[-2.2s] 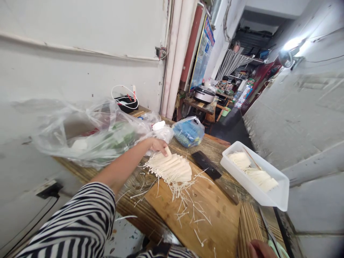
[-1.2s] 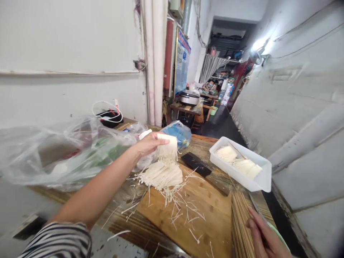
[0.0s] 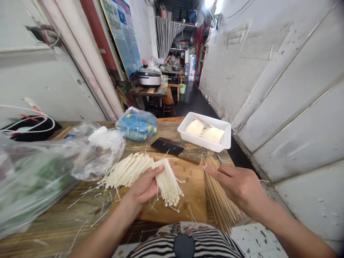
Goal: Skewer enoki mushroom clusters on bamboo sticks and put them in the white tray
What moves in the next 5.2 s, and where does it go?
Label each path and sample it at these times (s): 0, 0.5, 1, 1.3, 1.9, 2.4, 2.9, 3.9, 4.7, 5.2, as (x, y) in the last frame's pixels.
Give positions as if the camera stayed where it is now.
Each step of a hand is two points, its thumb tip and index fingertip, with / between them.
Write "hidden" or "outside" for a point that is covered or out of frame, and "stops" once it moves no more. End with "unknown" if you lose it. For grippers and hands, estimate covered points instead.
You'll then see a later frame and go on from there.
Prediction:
enoki mushroom cluster: (168, 181) (168, 181) (168, 184) (168, 185) (168, 184) (169, 184) (169, 185) (167, 183) (167, 181) (172, 175)
bamboo skewer: (235, 176) (238, 177) (241, 179) (240, 181) (241, 181) (242, 180) (239, 180) (224, 176) (211, 171) (208, 171)
left hand: (167, 167)/(167, 164) (168, 168)/(168, 166) (167, 172)/(169, 169) (166, 172)/(169, 169) (168, 172)/(170, 169) (170, 173)/(172, 168) (171, 174)/(173, 172) (173, 175)/(177, 169) (174, 175)/(176, 168) (174, 175)/(178, 165)
right hand: (220, 176)/(206, 168) (225, 176)/(209, 170) (231, 180)/(214, 172) (230, 181)/(213, 174) (229, 182)/(213, 174) (229, 182)/(214, 175) (229, 181)/(213, 174) (223, 179)/(207, 172) (212, 174)/(198, 172) (207, 174)/(195, 172)

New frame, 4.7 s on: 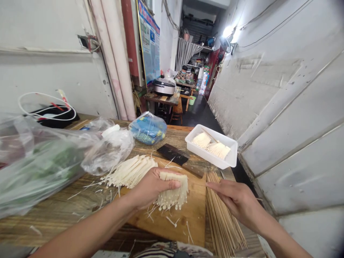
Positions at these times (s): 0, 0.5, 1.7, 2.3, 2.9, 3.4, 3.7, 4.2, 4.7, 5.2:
enoki mushroom cluster: (173, 189) (179, 184) (182, 193) (187, 188) (185, 196) (190, 202) (188, 200) (189, 203) (190, 205) (196, 206)
bamboo skewer: (218, 187) (215, 187) (208, 188) (210, 184) (212, 193) (215, 199) (215, 198) (215, 202) (214, 202) (216, 205)
left hand: (182, 184)/(182, 178) (182, 185)/(186, 175) (184, 189)/(187, 193) (187, 190)/(192, 175) (183, 188)/(191, 180) (187, 199)/(196, 192) (186, 196)/(193, 186) (186, 201)/(194, 193) (185, 201)/(194, 193) (190, 205)/(202, 198)
right hand: (218, 191)/(204, 186) (213, 190)/(202, 186) (211, 190)/(199, 189) (211, 187)/(204, 188) (215, 202)/(205, 198) (219, 204)/(208, 198) (220, 206)/(209, 199) (220, 207)/(208, 199) (221, 207)/(208, 200) (218, 207)/(206, 199)

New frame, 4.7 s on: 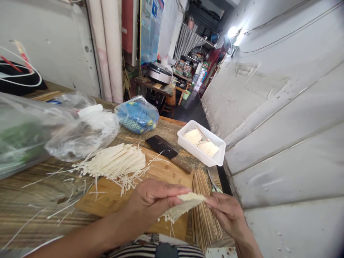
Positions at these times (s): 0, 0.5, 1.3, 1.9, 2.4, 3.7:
enoki mushroom cluster: (185, 204) (192, 206) (181, 180) (169, 163) (167, 173) (168, 195)
bamboo skewer: (205, 200) (208, 203) (197, 185) (167, 185) (181, 183) (187, 190)
left hand: (180, 199)/(192, 192) (185, 204)/(200, 198) (170, 175)/(170, 159) (169, 165)/(170, 156) (161, 179)/(158, 166) unknown
right hand: (210, 205)/(201, 198) (209, 205)/(200, 198) (201, 190)/(195, 186) (168, 191)/(163, 184) (183, 189)/(179, 184) (187, 194)/(182, 197)

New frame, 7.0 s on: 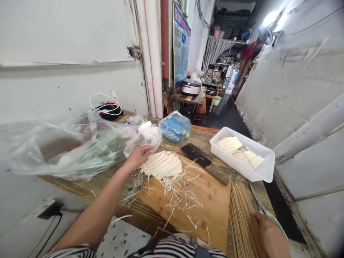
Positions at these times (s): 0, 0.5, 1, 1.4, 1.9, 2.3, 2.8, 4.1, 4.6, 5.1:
enoki mushroom cluster: (159, 161) (159, 161) (159, 160) (157, 158) (156, 160) (154, 156) (162, 142) (202, 192) (197, 190) (196, 186)
right hand: (253, 215)/(252, 223) (216, 194)/(214, 196) (168, 160)/(166, 156) (164, 156)/(166, 155) (162, 156)/(165, 155) (161, 151)/(161, 153) (173, 134)/(173, 136) (224, 177)/(221, 176) (246, 210)/(251, 210) unknown

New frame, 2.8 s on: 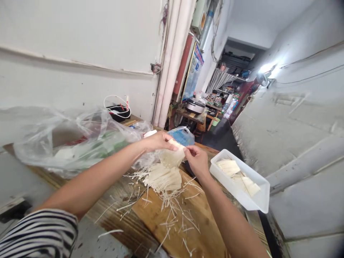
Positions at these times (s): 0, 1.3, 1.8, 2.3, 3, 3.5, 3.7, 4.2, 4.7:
enoki mushroom cluster: (173, 155) (202, 214) (196, 211) (196, 207) stops
bamboo skewer: hidden hidden hidden hidden (254, 239) (260, 245) (263, 249) stops
left hand: (177, 150)/(176, 149) (209, 208)/(210, 204) (200, 202)/(204, 199) (199, 197)/(202, 194) (204, 198)/(202, 193) (205, 199)/(203, 195) (205, 200)/(204, 197) stops
right hand: (185, 149)/(183, 150) (225, 201)/(221, 200) (241, 242)/(246, 244) unknown

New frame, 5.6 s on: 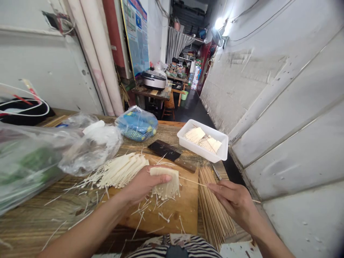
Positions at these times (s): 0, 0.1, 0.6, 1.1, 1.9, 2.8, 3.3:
enoki mushroom cluster: (166, 182) (166, 182) (168, 182) (168, 183) (171, 184) (179, 185) (182, 187)
bamboo skewer: (215, 188) (214, 188) (212, 185) (206, 182) (200, 181) (207, 184) (208, 184)
left hand: (172, 178)/(174, 174) (172, 178)/(174, 174) (176, 180)/(178, 174) (175, 182)/(177, 177) (180, 183)/(182, 177) (177, 180)/(182, 174) (181, 182)/(185, 178)
right hand: (216, 191)/(206, 187) (217, 191)/(205, 186) (214, 187)/(203, 185) (208, 184)/(200, 184) (201, 181)/(194, 183) (210, 185)/(201, 185) (213, 186)/(203, 184)

